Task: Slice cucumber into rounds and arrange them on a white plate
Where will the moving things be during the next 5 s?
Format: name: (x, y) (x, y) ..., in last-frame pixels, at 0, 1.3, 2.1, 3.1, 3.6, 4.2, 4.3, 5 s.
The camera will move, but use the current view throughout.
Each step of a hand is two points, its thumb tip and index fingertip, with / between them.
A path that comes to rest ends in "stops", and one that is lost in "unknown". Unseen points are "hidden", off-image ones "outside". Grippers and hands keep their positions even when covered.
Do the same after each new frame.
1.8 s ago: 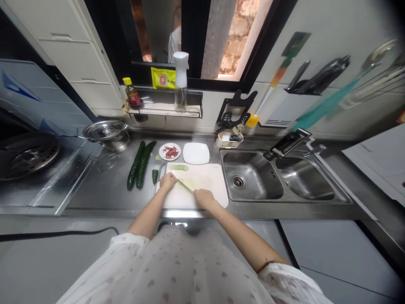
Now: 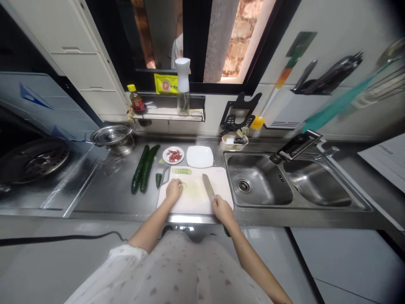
kitchen knife: (210, 189) (210, 189) (210, 189) (208, 189) (200, 197) (199, 197) stops
round cucumber slice: (184, 185) hidden hidden (174, 177) stops
round cucumber slice: hidden hidden (190, 171) (189, 185) stops
right hand: (214, 199)/(214, 201) (215, 199)/(214, 200) (214, 199)/(214, 200) (213, 199)/(213, 199) (208, 206)/(208, 206) (209, 208)/(206, 206) (209, 208)/(205, 206) (206, 204)/(203, 203)

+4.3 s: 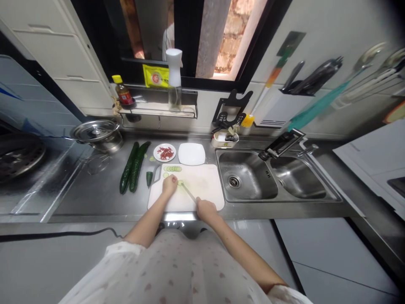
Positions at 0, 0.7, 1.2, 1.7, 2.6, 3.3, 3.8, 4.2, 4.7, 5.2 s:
kitchen knife: (190, 194) (189, 192) (189, 192) (189, 190) (188, 189) (187, 187) (188, 189) (191, 194) (202, 191) (202, 185)
right hand: (201, 205)/(198, 203) (198, 201)/(195, 200) (199, 202)/(196, 201) (198, 201)/(195, 199) (199, 197)/(196, 196) (198, 191)/(197, 194) (198, 199)/(195, 198) (200, 205)/(197, 203) (204, 198)/(205, 199) (205, 194)/(205, 194)

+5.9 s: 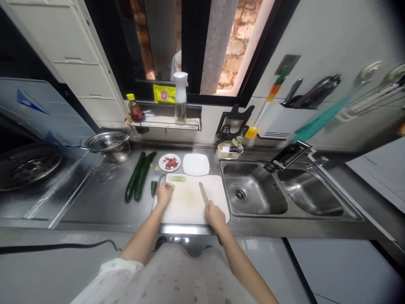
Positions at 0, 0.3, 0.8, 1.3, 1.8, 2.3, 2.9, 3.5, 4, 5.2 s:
kitchen knife: (204, 195) (204, 195) (204, 195) (204, 195) (204, 195) (204, 195) (204, 194) (204, 194) (197, 205) (194, 204)
round cucumber slice: hidden hidden hidden (184, 178) (184, 178) (187, 187) (185, 192) stops
left hand: (171, 186)/(171, 187) (166, 187)/(168, 185) (171, 188)/(170, 185) (181, 182)/(181, 178) (182, 178)/(183, 179) (184, 185)/(184, 186) (182, 191)/(182, 192) (180, 190)/(181, 189) stops
right hand: (209, 206)/(208, 207) (209, 205)/(208, 207) (208, 205)/(208, 206) (208, 205)/(208, 206) (209, 206)/(208, 206) (208, 206)/(208, 206) (209, 205)/(208, 205) (209, 204)/(208, 205) (204, 213)/(204, 215) (201, 214)/(201, 215)

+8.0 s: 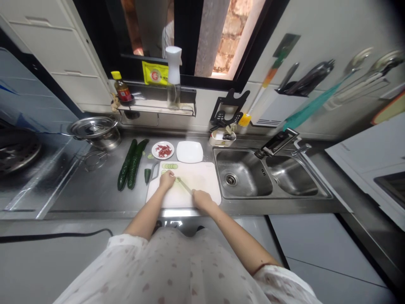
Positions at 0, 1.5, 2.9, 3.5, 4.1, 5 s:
kitchen knife: (186, 187) (185, 183) (186, 186) (196, 186) (198, 180) (197, 179)
round cucumber slice: (177, 179) (177, 179) (177, 179) (179, 179) (177, 178) (165, 175)
left hand: (174, 177)/(173, 175) (173, 177)/(173, 175) (174, 177)/(173, 175) (176, 179)/(177, 176) (176, 178)/(177, 178) (161, 177)/(163, 176)
right hand: (195, 196)/(193, 195) (196, 192)/(194, 192) (195, 193)/(193, 193) (203, 195)/(202, 195) (202, 188)/(203, 190) (202, 189)/(202, 190)

